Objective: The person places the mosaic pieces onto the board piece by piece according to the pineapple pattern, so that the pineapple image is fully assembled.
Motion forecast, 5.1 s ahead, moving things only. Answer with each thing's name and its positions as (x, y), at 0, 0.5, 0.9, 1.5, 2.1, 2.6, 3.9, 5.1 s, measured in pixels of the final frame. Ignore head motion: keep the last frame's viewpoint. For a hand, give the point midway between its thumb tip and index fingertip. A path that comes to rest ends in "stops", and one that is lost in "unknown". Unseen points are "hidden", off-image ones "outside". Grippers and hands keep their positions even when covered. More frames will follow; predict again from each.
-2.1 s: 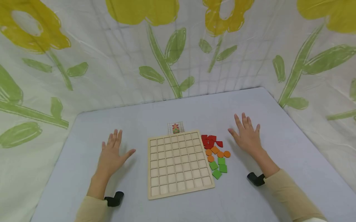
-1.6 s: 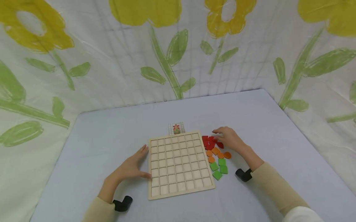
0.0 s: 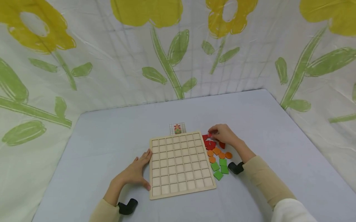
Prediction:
red triangle tile: (210, 136) (204, 134) (197, 137) (185, 143) (177, 146) stops
right hand: (208, 134) (202, 134) (194, 137) (182, 143) (174, 147) (173, 146) (193, 137) (215, 138)

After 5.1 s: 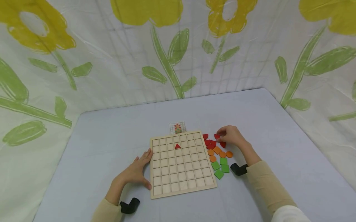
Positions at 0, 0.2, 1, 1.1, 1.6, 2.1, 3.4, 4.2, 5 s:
red quarter-circle tile: (217, 136) (217, 136) (210, 138) (208, 139) (194, 144) (180, 150) (171, 153) stops
right hand: (215, 137) (215, 137) (207, 139) (205, 139) (192, 146) (178, 152) (168, 154) (169, 154) (208, 144)

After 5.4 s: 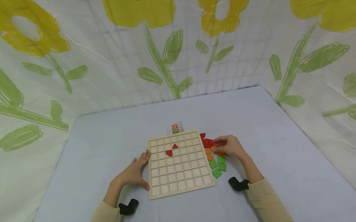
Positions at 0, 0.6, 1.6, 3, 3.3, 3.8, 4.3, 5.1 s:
orange square tile: (214, 149) (215, 148) (198, 143) (177, 151) stops
right hand: (211, 146) (211, 149) (196, 144) (174, 152) (174, 153) (174, 153) (174, 152) (206, 140)

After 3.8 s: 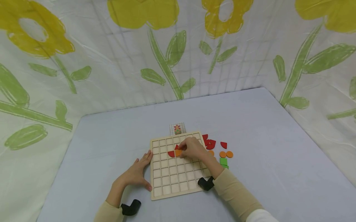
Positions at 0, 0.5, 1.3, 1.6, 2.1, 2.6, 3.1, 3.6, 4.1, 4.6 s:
red quarter-circle tile: (224, 145) (224, 145) (224, 145) (224, 145) (224, 144) (224, 144) (222, 142) (220, 142) (216, 142) (205, 142)
right hand: (176, 153) (176, 153) (209, 141) (218, 143) (221, 144) (223, 144) (219, 143) (216, 143) (212, 143) (200, 144)

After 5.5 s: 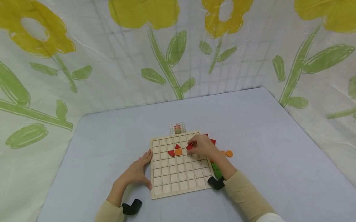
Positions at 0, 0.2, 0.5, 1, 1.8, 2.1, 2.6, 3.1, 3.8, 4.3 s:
right hand: (185, 149) (183, 150) (182, 151) (182, 153) (183, 150) (183, 151) (184, 149) (206, 135) (211, 143) (213, 143)

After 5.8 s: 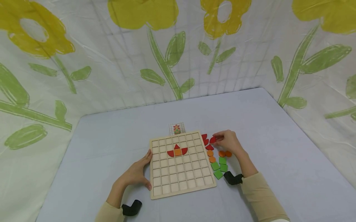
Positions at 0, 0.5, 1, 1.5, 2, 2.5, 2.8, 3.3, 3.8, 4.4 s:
red quarter-circle tile: (213, 140) (191, 151) (173, 161) stops
orange round tile: (228, 154) (228, 154) (228, 154) (228, 154) (228, 154) (228, 154) (228, 154) (229, 154) (227, 150) (210, 150)
right hand: (211, 140) (189, 151) (170, 161) (169, 162) (170, 160) (185, 153) (211, 146) (225, 154) (223, 151) (206, 152)

